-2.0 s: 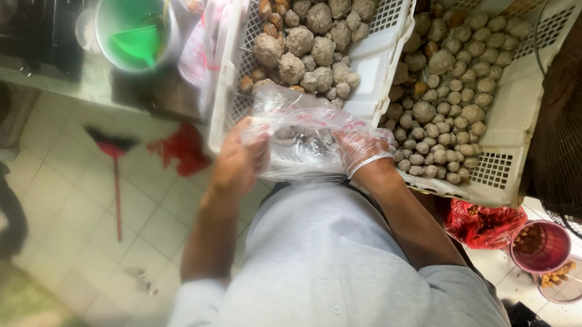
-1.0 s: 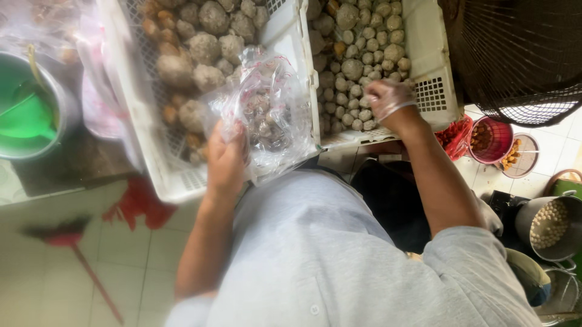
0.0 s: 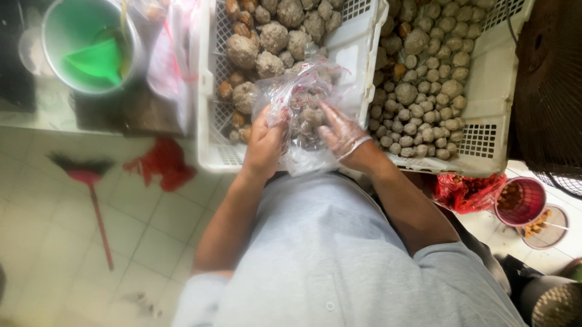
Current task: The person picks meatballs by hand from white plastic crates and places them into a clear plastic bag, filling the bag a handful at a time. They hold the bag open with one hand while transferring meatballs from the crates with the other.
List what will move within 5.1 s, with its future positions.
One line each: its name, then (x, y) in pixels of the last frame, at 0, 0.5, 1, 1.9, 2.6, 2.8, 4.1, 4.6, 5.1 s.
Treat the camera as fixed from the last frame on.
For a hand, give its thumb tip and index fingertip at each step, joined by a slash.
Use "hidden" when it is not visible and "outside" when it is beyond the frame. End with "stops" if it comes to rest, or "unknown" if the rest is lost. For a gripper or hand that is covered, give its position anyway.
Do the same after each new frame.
left hand: (286, 115)/(292, 103) (287, 117)/(294, 111) (287, 118)/(292, 111) (290, 116)/(296, 103) (293, 111)/(298, 98) (293, 111)/(298, 97) (294, 111)/(299, 101) (292, 113)/(297, 104) (286, 118)/(291, 115)
right hand: (319, 128)/(319, 100) (344, 141)/(346, 133) (398, 119)/(387, 111) (399, 119)/(385, 104) (396, 112)/(387, 102) (399, 112)/(386, 101) (403, 113)/(387, 101) (368, 109)/(364, 108) (395, 108)/(396, 102)

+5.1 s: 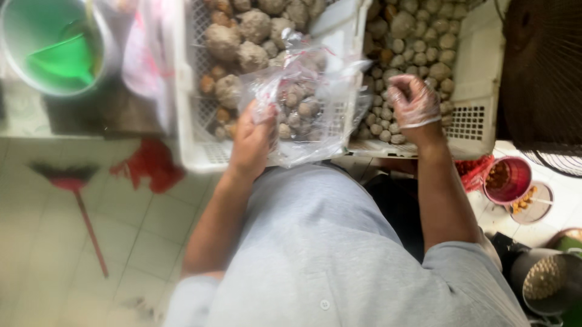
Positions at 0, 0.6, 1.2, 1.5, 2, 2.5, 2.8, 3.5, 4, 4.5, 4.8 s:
right hand: (384, 94)/(386, 87) (386, 119)/(390, 113) (384, 119)/(386, 108) (384, 120)/(386, 109) (381, 118)/(385, 107) (349, 123)/(336, 117) (317, 110)/(307, 100) (392, 122)/(389, 118) (378, 77)/(376, 72) (401, 102)/(398, 96) (335, 138)/(331, 123)

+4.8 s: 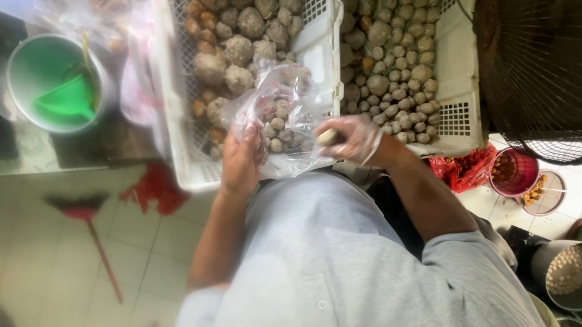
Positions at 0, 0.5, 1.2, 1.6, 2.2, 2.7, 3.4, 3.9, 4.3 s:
left hand: (253, 129)/(259, 126) (251, 129)/(258, 129) (249, 128)/(258, 128) (250, 128)/(258, 129) (245, 127)/(254, 127) (242, 124)/(251, 118) stops
right hand: (323, 147)/(319, 133) (358, 116)/(353, 107) (339, 110)/(332, 105) (360, 121)/(354, 112) (347, 84)/(346, 83) (348, 114)/(349, 113) (314, 126)/(307, 112) (353, 120)/(351, 114) (332, 147)/(322, 128)

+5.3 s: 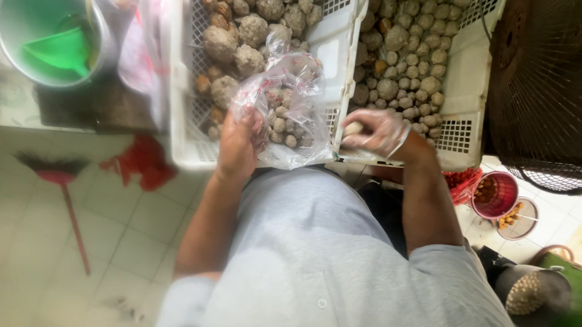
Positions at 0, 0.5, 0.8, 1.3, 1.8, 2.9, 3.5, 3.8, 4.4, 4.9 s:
left hand: (248, 110)/(254, 106) (247, 111)/(251, 120) (247, 112)/(252, 115) (244, 112)/(252, 123) (248, 110)/(254, 115) (243, 107)/(251, 123) (245, 101)/(256, 123) (244, 105)/(253, 123) stops
right hand: (344, 137)/(340, 125) (361, 124)/(350, 111) (358, 122)/(360, 118) (369, 111)/(363, 100) (366, 137)/(368, 129) (361, 123)/(355, 116) (317, 114)/(315, 83) (363, 105)/(362, 100) (346, 107)/(348, 101) (383, 91)/(383, 85)

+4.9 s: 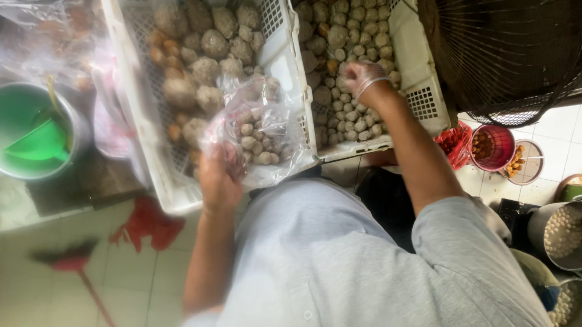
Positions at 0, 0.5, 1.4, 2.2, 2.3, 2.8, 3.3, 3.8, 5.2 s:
left hand: (216, 143)/(228, 148) (217, 141)/(230, 148) (220, 137)/(232, 147) (217, 142)/(229, 152) (216, 140)/(229, 152) (215, 138)/(226, 135) (210, 140)/(223, 137) (214, 138)/(217, 119) (212, 139)/(217, 122)
right hand: (342, 84)/(340, 79) (340, 103)/(340, 98) (358, 85)/(360, 79) (360, 51)/(357, 43) (364, 68)/(357, 57) (339, 83)/(336, 80) (352, 54)/(348, 48) (332, 102)/(323, 98) (333, 45)/(329, 40)

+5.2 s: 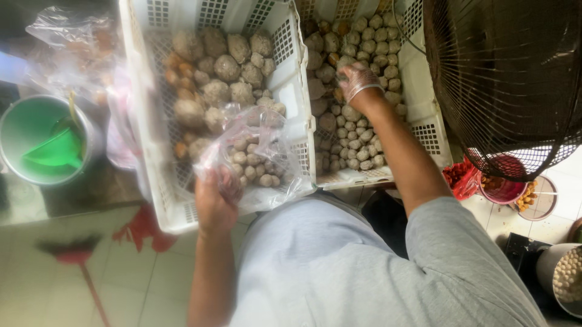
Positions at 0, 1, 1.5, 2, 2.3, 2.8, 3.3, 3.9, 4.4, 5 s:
left hand: (209, 169)/(217, 151) (212, 170)/(218, 151) (213, 170)/(219, 157) (208, 170)/(216, 150) (210, 170)/(220, 157) (211, 167)/(225, 166) (210, 167)/(226, 182) (213, 168)/(227, 178) (211, 170)/(226, 180) (217, 159)/(229, 173)
right hand: (336, 81)/(333, 76) (351, 85)/(349, 76) (364, 96)/(356, 89) (298, 147)/(289, 131) (364, 103)/(358, 99) (292, 171)/(282, 157) (341, 111)/(340, 107) (291, 173)/(277, 157) (340, 125)/(339, 121) (338, 118)/(334, 113)

